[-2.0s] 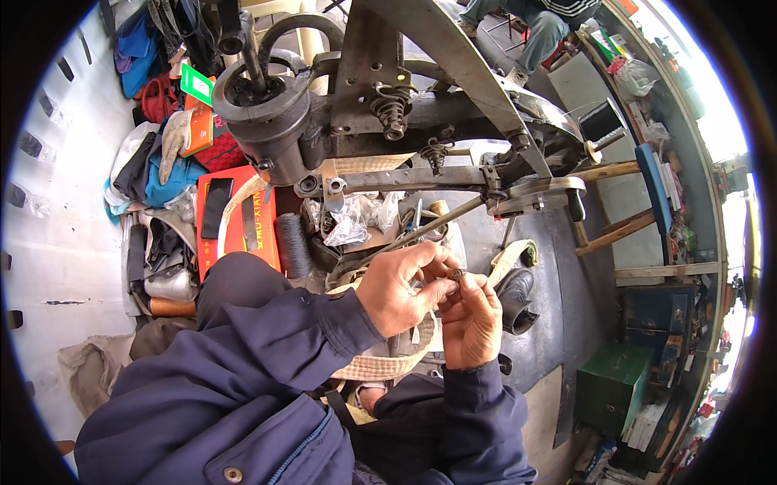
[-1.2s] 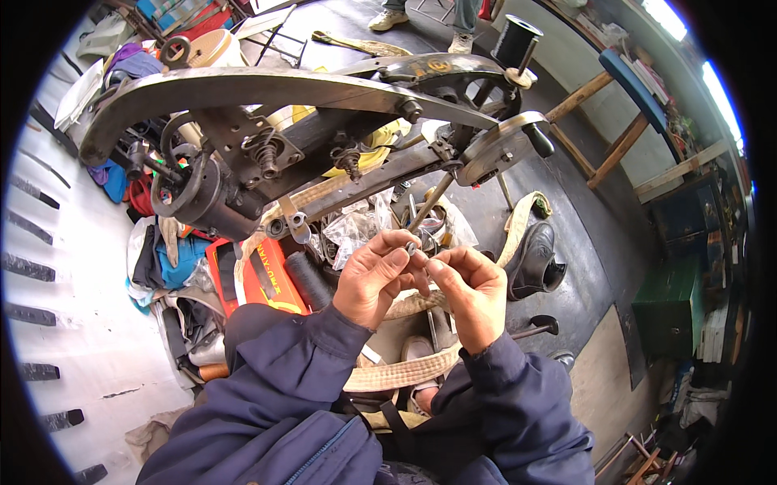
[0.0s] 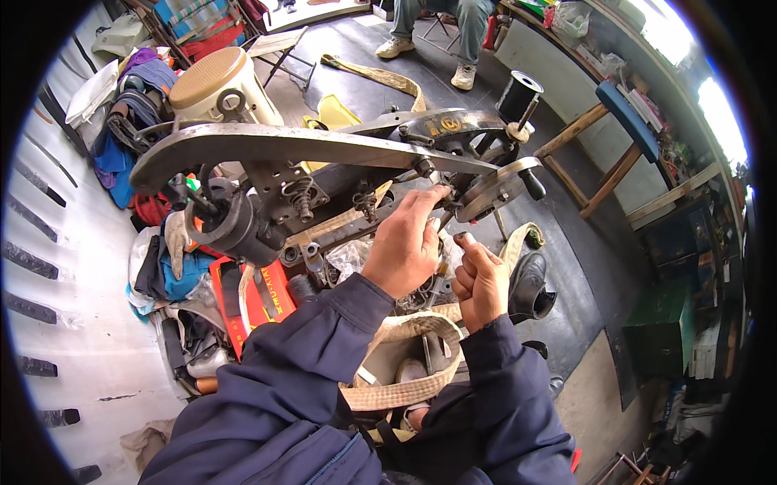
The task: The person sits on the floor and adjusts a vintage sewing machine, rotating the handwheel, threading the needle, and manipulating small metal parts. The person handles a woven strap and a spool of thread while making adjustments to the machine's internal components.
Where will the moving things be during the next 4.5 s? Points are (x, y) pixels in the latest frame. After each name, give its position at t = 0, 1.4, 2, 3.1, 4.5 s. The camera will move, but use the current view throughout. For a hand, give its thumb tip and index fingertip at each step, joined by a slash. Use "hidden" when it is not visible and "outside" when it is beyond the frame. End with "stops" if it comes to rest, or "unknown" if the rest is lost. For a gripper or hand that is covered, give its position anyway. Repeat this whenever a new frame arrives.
small metal bobbin: (460, 238) (463, 212) (456, 213) (456, 211) (461, 216)
left hand: (428, 223)/(446, 193) (450, 224)/(464, 203) (443, 227)/(460, 210) (441, 227)/(463, 203) (452, 224)/(456, 215)
right hand: (469, 238)/(457, 239) (481, 216)/(466, 228) (475, 214)/(458, 223) (472, 217)/(459, 224) (466, 232)/(468, 230)

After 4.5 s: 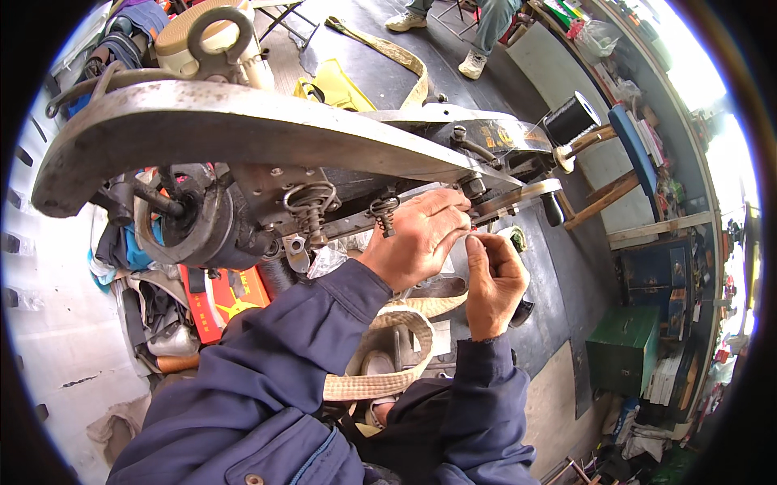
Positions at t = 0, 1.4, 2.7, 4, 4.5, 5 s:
left hand: (458, 232)/(466, 224) (461, 231)/(465, 226) (460, 214)/(454, 215) stops
right hand: (470, 242)/(472, 240) (448, 263)/(451, 256) (520, 212)/(526, 217) (498, 228)/(492, 224) (525, 210)/(520, 205) (501, 223)/(499, 218)

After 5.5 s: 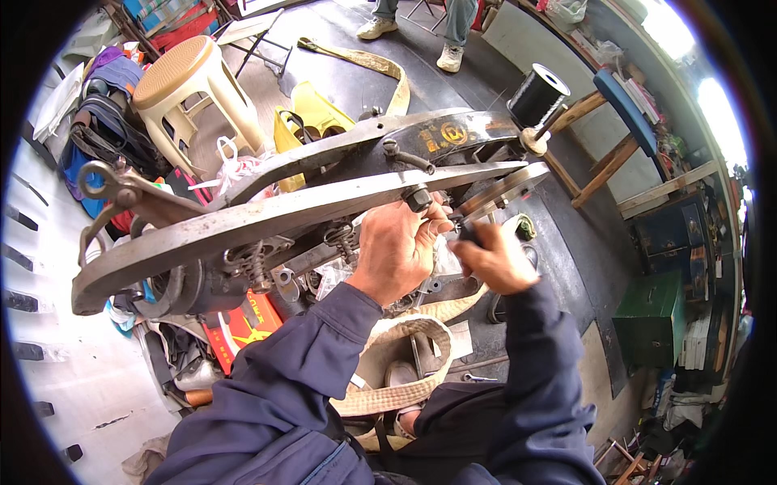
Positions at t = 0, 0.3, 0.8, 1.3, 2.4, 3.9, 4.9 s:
right hand: (483, 232)/(481, 231) (494, 219)/(495, 219) (479, 229)/(480, 234) (508, 211)/(502, 214) (476, 233)/(477, 238) (471, 232)/(470, 225) (509, 203)/(506, 204)

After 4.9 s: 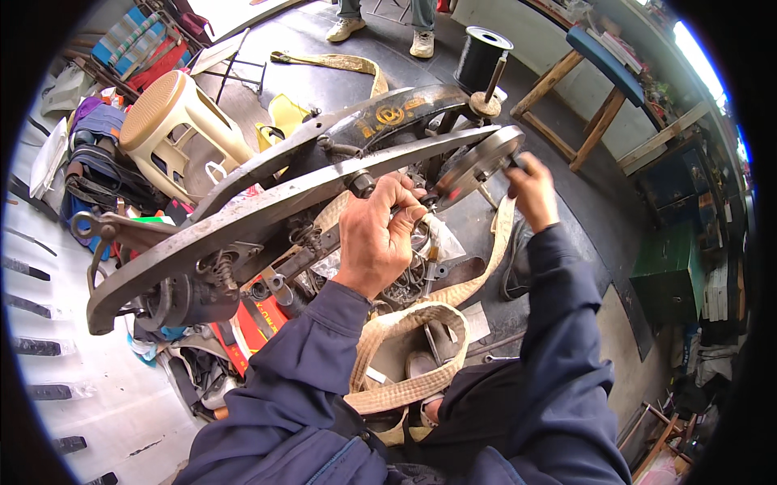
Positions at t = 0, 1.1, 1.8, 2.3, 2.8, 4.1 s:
right hand: (494, 176)/(491, 177) (494, 172)/(489, 179) (470, 204)/(467, 201) (499, 170)/(499, 178) (490, 186)/(487, 183) (464, 211)/(464, 214)

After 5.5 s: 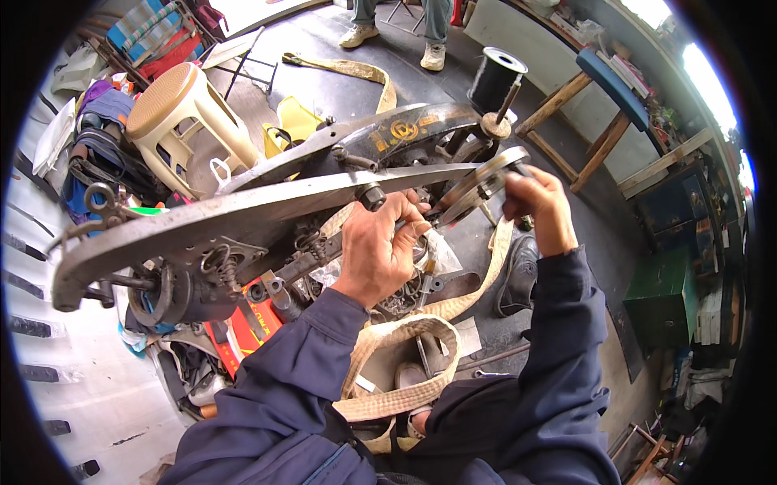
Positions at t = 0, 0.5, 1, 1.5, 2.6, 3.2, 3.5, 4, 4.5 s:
right hand: (497, 192)/(490, 197) (492, 197)/(490, 196) (467, 218)/(471, 221) (463, 229)/(457, 225) (479, 209)/(482, 208) (481, 209)/(473, 211) (458, 235)/(459, 233) (465, 227)/(461, 228) (493, 195)/(489, 202)

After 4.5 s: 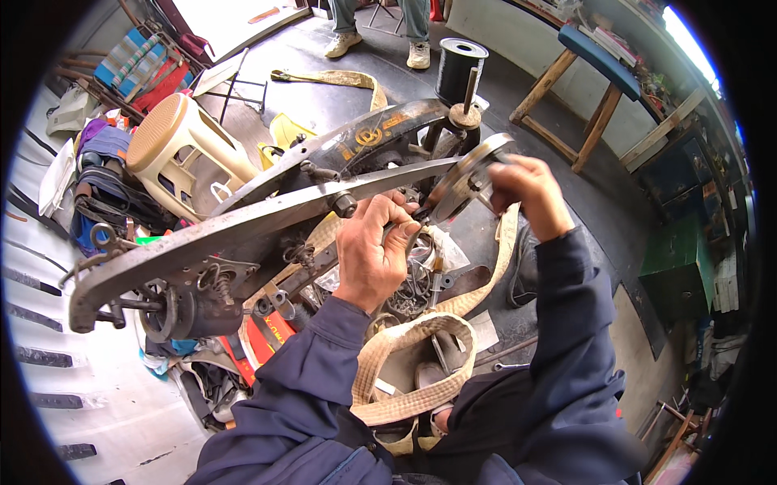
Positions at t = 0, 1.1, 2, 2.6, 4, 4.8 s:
small metal bobbin: (421, 215) (421, 214) (420, 214) (423, 218) (450, 225) (384, 414)
left hand: (410, 220)/(404, 222) (408, 217)/(403, 222) (408, 217)/(402, 223) (412, 220)/(407, 222) (428, 227)/(420, 222) (284, 433)/(294, 425)
right hand: (485, 185)/(483, 194) (451, 221)/(458, 230) (474, 184)/(472, 208) (439, 209)/(423, 230) (460, 218)/(454, 242) (383, 420)/(372, 414)

